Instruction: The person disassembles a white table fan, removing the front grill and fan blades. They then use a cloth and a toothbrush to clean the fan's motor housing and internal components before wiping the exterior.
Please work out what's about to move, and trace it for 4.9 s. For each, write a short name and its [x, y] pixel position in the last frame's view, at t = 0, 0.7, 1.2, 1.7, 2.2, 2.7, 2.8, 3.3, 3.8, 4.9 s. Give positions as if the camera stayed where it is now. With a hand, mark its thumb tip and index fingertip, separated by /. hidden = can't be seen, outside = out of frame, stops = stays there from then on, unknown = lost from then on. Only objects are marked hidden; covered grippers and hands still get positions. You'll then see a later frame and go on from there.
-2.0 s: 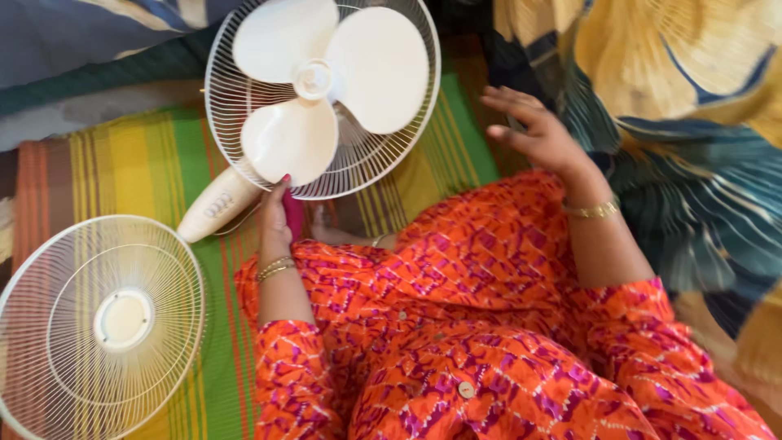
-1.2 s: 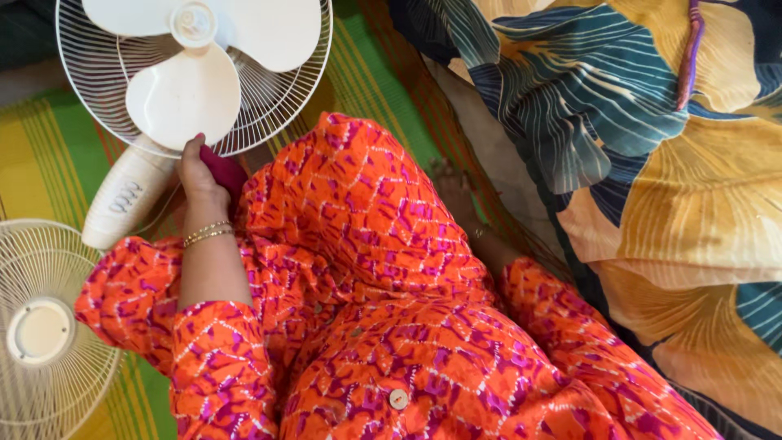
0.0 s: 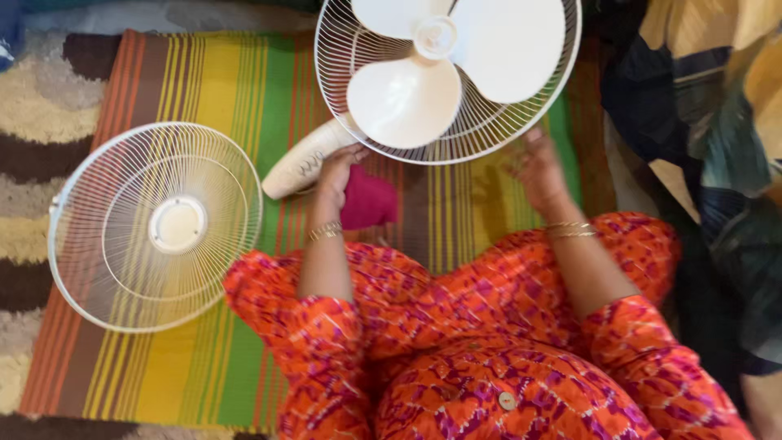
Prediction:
white table fan body with rear grill: [428, 59] [471, 84] [542, 123] [515, 135] [519, 111] [474, 139] [468, 152] [460, 136] [460, 145] [473, 146]
white three-blade fan propeller: [435, 39] [493, 64] [567, 103] [533, 120] [535, 100] [482, 152] [469, 164] [455, 140] [451, 151] [463, 163]
small white blade cap: [435, 35] [495, 63] [570, 102] [534, 118] [537, 94] [484, 144] [471, 154] [453, 142] [451, 148] [464, 161]
magenta cloth: [368, 199] [411, 174] [445, 211] [391, 208] [410, 191] [347, 190] [342, 195] [359, 162] [356, 182] [357, 193]
left hand: [354, 153]/[363, 143] [380, 128]/[399, 124] [460, 175]/[463, 144] [398, 157]/[411, 159] [417, 144]/[418, 140] [360, 147]/[366, 128] [352, 150]/[357, 133] [427, 127]/[422, 102] [431, 150]/[428, 146] [436, 177]/[418, 186]
right hand: [532, 136]/[523, 131] [592, 142]/[600, 119] [658, 199]/[669, 182] [601, 207]/[637, 175] [545, 121]/[553, 95] [476, 155]/[489, 138] [461, 165]/[476, 148] [443, 149]/[462, 145] [446, 163]/[462, 152] [462, 169]/[462, 148]

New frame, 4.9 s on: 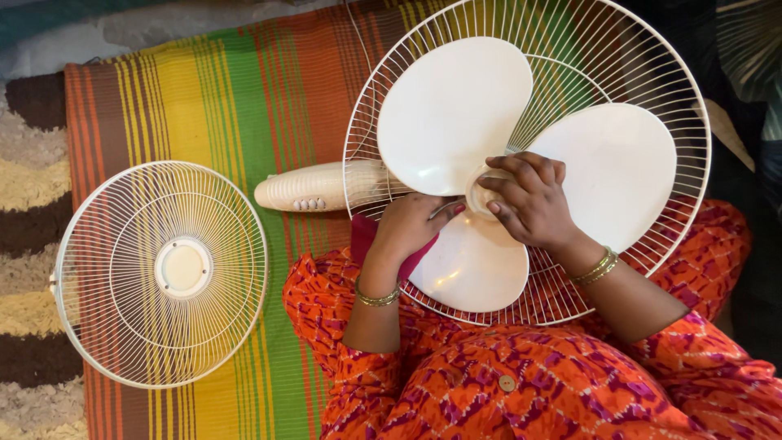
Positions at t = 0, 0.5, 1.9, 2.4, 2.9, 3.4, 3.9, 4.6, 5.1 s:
white table fan body with rear grill: [495, 171] [492, 166] [505, 162] [493, 174] [492, 184] [500, 195] [497, 195] [501, 195] [507, 193]
white three-blade fan propeller: [486, 192] [482, 183] [529, 170] [517, 185] [510, 199] [509, 216] stops
small white blade cap: [489, 194] [485, 185] [537, 170] [526, 184] [516, 203] [510, 221] [503, 224] [511, 225] [320, 217]
magenta cloth: [373, 242] [389, 238] [422, 244] [436, 239] [429, 251] [414, 271] [422, 277] [426, 275] [375, 281]
left hand: [458, 210]/[438, 218] [458, 193]/[455, 166] [493, 185]/[495, 167] [540, 195]/[508, 170] [534, 208]/[519, 197] [497, 236]/[489, 223] [518, 235]/[496, 211] [521, 237]/[506, 212] [333, 224]/[307, 217]
right hand: [488, 204]/[483, 179] [487, 203]/[479, 175] [583, 152]/[557, 171] [575, 170]/[528, 179] [534, 188]/[527, 182] [549, 179]/[548, 169] [619, 142]/[620, 138] [611, 140]/[616, 128] [614, 145]/[617, 136]

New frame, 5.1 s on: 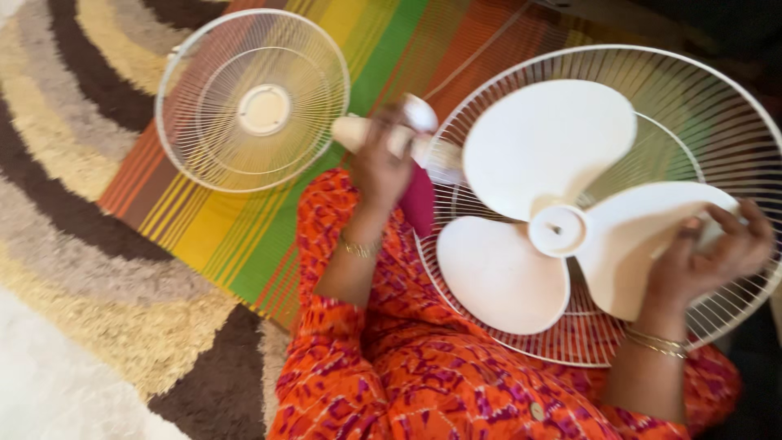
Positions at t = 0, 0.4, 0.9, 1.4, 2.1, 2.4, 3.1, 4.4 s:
white table fan body with rear grill: [572, 208] [589, 209] [594, 210] [589, 194] stops
white three-blade fan propeller: [557, 230] [594, 233] [592, 234] [575, 223] [570, 220] [571, 221] [573, 219] [553, 221]
small white blade cap: [418, 115] [316, 111] [326, 115] [338, 120] stops
magenta cloth: [418, 202] [357, 154] [360, 156] [440, 242] [439, 242] [440, 242] [443, 244] [422, 245]
left hand: [418, 134]/[406, 112] [324, 116]/[304, 107] [338, 107]/[324, 96] [491, 195]/[494, 196] [478, 195]/[501, 170] [477, 196]/[502, 169] [480, 204]/[505, 161] [451, 201]/[458, 196]
right hand: [695, 227]/[704, 220] [694, 240]/[697, 238] [713, 222]/[724, 218] [715, 210]/[733, 206] [749, 227]/[765, 222] [755, 236]/[774, 230] outside outside

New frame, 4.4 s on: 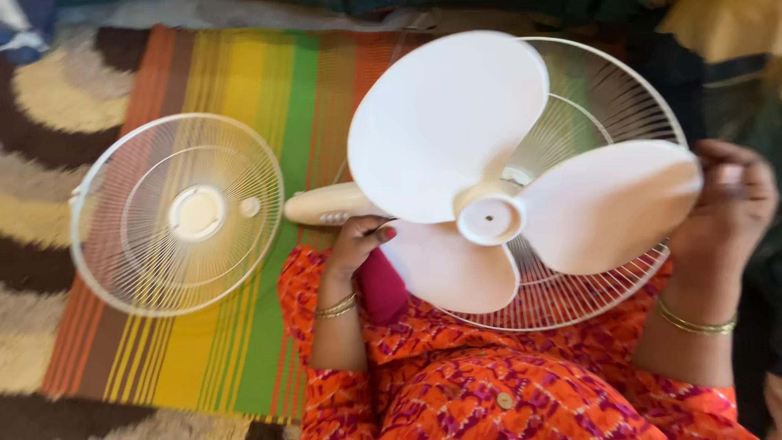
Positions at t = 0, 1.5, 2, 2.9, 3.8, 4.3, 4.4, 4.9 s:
white table fan body with rear grill: [513, 189] [492, 200] [493, 194] [491, 193] [488, 191] [489, 189] [490, 191] [506, 179]
white three-blade fan propeller: [490, 218] [200, 207] stops
magenta cloth: [382, 287] [284, 227] [287, 219] [441, 295] stops
white grill lock nut: hidden [495, 207] [493, 200] [489, 200] [488, 199] [487, 196] [488, 198] [506, 190]
left hand: [393, 234]/[398, 226] [232, 227]/[245, 218] [241, 227]/[257, 213] [483, 204]/[487, 173] [482, 208]/[486, 176] [435, 186]/[422, 163] [391, 176]/[353, 155] [386, 181]/[384, 147]
right hand: [727, 175]/[715, 163] [505, 198]/[498, 196] [504, 200]/[503, 179] [469, 219]/[518, 179] [482, 220]/[500, 175] [461, 219]/[511, 171] [460, 222]/[511, 171] [475, 206]/[519, 163]

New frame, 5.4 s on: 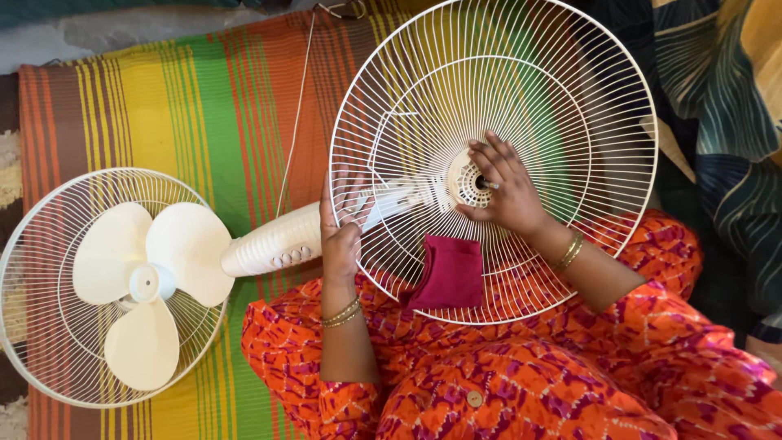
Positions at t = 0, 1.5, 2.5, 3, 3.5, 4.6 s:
white table fan body with rear grill: [470, 175] [461, 159] [480, 159] [456, 164] [472, 181] [465, 191]
white grill lock nut: [474, 178] [467, 155] [489, 153] [461, 161] [478, 182] [470, 196]
left hand: [360, 227]/[331, 170] [364, 232]/[331, 181] [395, 240]/[355, 187] [354, 236]/[317, 185] [357, 233]/[345, 177] [341, 222]/[335, 193]
right hand: [455, 208]/[470, 150] [454, 186]/[454, 131] [466, 177]/[500, 123] [457, 197]/[437, 139] [447, 212]/[493, 155] [464, 227]/[490, 166]

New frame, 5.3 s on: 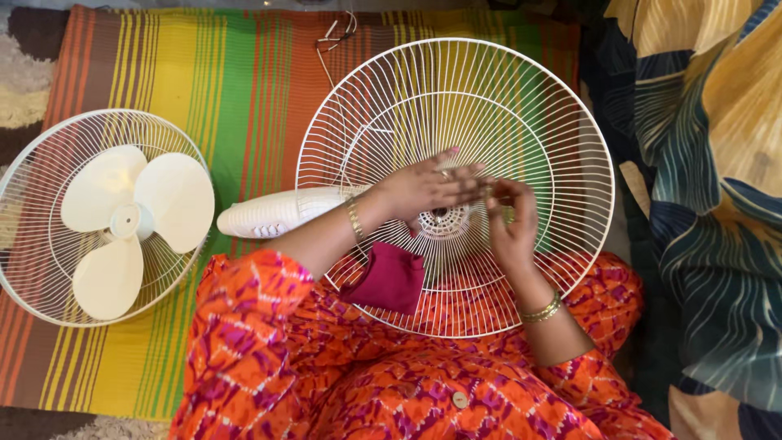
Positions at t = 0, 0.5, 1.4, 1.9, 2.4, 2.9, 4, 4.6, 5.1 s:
white table fan body with rear grill: [437, 202] [433, 203] [441, 200] [441, 201] [444, 197] [445, 197] [443, 197] [444, 199] [446, 184]
white grill lock nut: [441, 211] [434, 211] [446, 205] [442, 211] [450, 205] [449, 203] [448, 202] [448, 205] [455, 178]
left hand: [409, 240]/[489, 193] [420, 244]/[473, 227] [479, 217]/[435, 173] [423, 245]/[480, 230] [476, 227]/[462, 181] [476, 224]/[450, 173] [477, 225]/[423, 190] [460, 244]/[463, 174] [469, 209]/[467, 153]
right hand: [489, 196]/[496, 181] [520, 192]/[527, 176] [509, 196]/[514, 180] [506, 196]/[513, 179] [504, 197]/[513, 180] [499, 194]/[508, 178] [492, 195]/[498, 182] [485, 201]/[483, 193] [528, 210]/[528, 200]

